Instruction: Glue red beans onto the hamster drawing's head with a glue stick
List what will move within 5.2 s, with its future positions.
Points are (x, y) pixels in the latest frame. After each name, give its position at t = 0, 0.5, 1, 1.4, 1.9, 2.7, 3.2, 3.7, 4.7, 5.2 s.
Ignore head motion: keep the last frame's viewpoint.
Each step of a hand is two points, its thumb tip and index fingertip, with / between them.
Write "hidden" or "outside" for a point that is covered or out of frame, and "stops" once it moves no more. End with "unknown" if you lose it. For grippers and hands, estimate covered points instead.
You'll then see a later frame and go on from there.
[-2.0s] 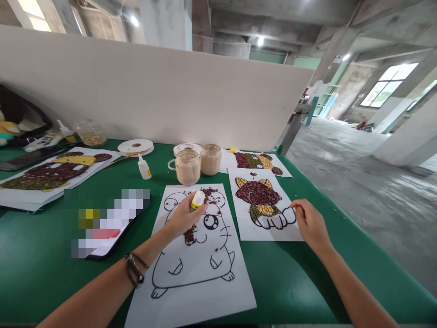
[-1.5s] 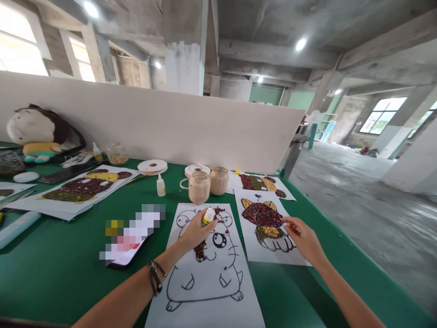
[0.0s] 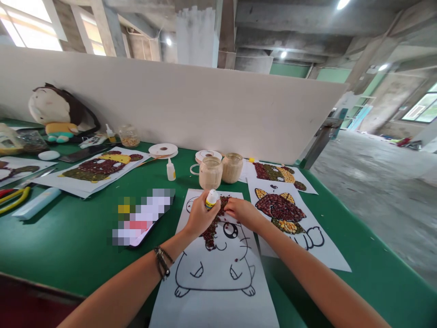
white glue bottle with yellow label: (212, 199) (216, 203) (219, 208) (221, 210) (220, 210) (221, 208) (223, 211) stops
left hand: (218, 200)/(213, 204) (222, 204)/(217, 207) (225, 211)/(222, 212) (224, 213)/(224, 212) (221, 215)/(223, 212) (224, 212)/(220, 211) (227, 214)/(223, 214) stops
right hand: (225, 213)/(225, 216) (229, 202)/(229, 204) (228, 203)/(225, 205) (228, 205)/(227, 210) (227, 206)/(228, 213) (271, 207)/(270, 210) (310, 232)/(309, 236) (306, 231)/(306, 237) stops

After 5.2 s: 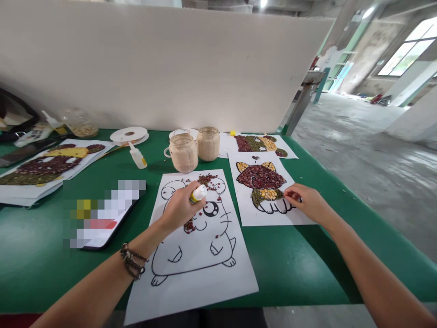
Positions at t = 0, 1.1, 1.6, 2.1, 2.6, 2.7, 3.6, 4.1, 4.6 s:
white glue bottle with yellow label: (198, 194) (198, 193) (198, 194) (198, 194) (198, 194) (198, 194) (199, 196) (183, 181) (183, 180)
left hand: (203, 197)/(198, 197) (203, 197)/(197, 197) (203, 198)/(198, 197) (203, 198)/(198, 197) (202, 199)/(197, 199) (202, 199)/(196, 199) (203, 201)/(199, 199) (192, 184)/(186, 187) (191, 183)/(186, 187)
right hand: (285, 195)/(285, 201) (281, 197)/(284, 198) (284, 195)/(283, 200) (284, 197)/(287, 200) (286, 195)/(285, 200) (285, 196)/(285, 200) (282, 181)/(279, 187) (219, 185)/(214, 188) (212, 176)/(209, 178)

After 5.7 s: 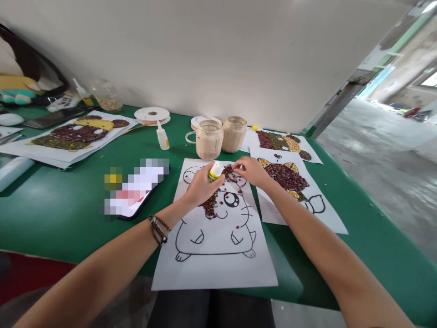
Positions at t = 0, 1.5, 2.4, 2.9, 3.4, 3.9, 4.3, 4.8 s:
white glue bottle with yellow label: (215, 171) (218, 173) (220, 178) stops

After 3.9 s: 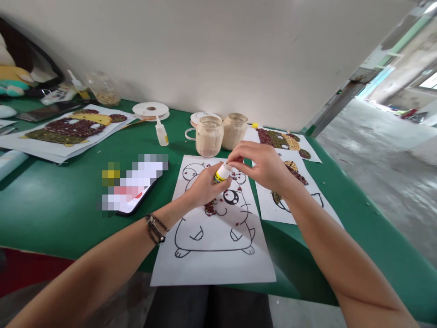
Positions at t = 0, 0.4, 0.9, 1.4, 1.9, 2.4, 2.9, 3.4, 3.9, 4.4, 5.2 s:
white glue bottle with yellow label: (222, 173) (219, 173) (219, 174) (218, 172) (218, 172) (219, 171) (223, 176) (224, 177) (224, 177) (223, 177) (213, 166)
left hand: (229, 178)/(224, 179) (223, 179)/(222, 177) (223, 180)/(223, 176) (224, 178)/(222, 175) (224, 177)/(221, 176) (224, 175)/(219, 177) (229, 180)/(221, 182) (229, 181)/(222, 183) (230, 182)/(222, 184) (229, 182)/(222, 183) (218, 171)/(214, 172)
right hand: (229, 164)/(229, 168) (227, 169)/(228, 175) (229, 170)/(227, 175) (230, 171)/(225, 173) (230, 173)/(228, 173) (259, 165)/(257, 167) (315, 204)/(312, 206) (309, 200)/(307, 204) (309, 199)/(308, 202) (316, 197)/(315, 197) (220, 189)/(217, 191)

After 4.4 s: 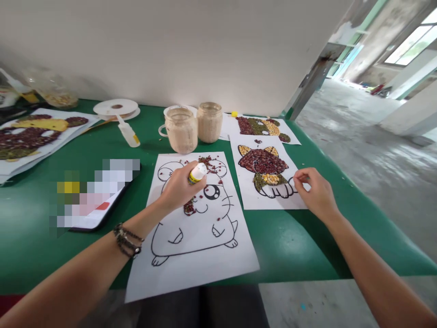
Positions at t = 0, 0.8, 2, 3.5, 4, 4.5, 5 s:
white glue bottle with yellow label: (197, 173) (185, 162) (200, 183) (195, 169) (201, 183) (201, 181) (199, 179)
left hand: (204, 177)/(196, 179) (191, 167)/(187, 169) (207, 192)/(203, 190) (206, 178)/(207, 174) (209, 191)/(205, 192) (205, 188)/(204, 189) (203, 186)/(200, 185)
right hand: (294, 179)/(293, 179) (198, 186)/(195, 189) (212, 180)/(210, 182) (218, 170)/(219, 169) (213, 180)/(207, 184) stops

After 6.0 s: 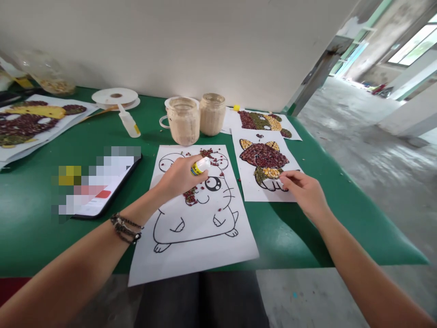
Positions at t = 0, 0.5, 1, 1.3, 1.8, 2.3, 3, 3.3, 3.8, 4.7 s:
right hand: (278, 178)/(278, 179) (264, 184)/(263, 187) (264, 185)/(264, 186) (267, 185)/(265, 185) (266, 185)/(263, 187) (265, 185)/(262, 188) (269, 184)/(268, 189) (271, 181)/(272, 185) (264, 177)/(270, 180) (222, 163)/(226, 181)

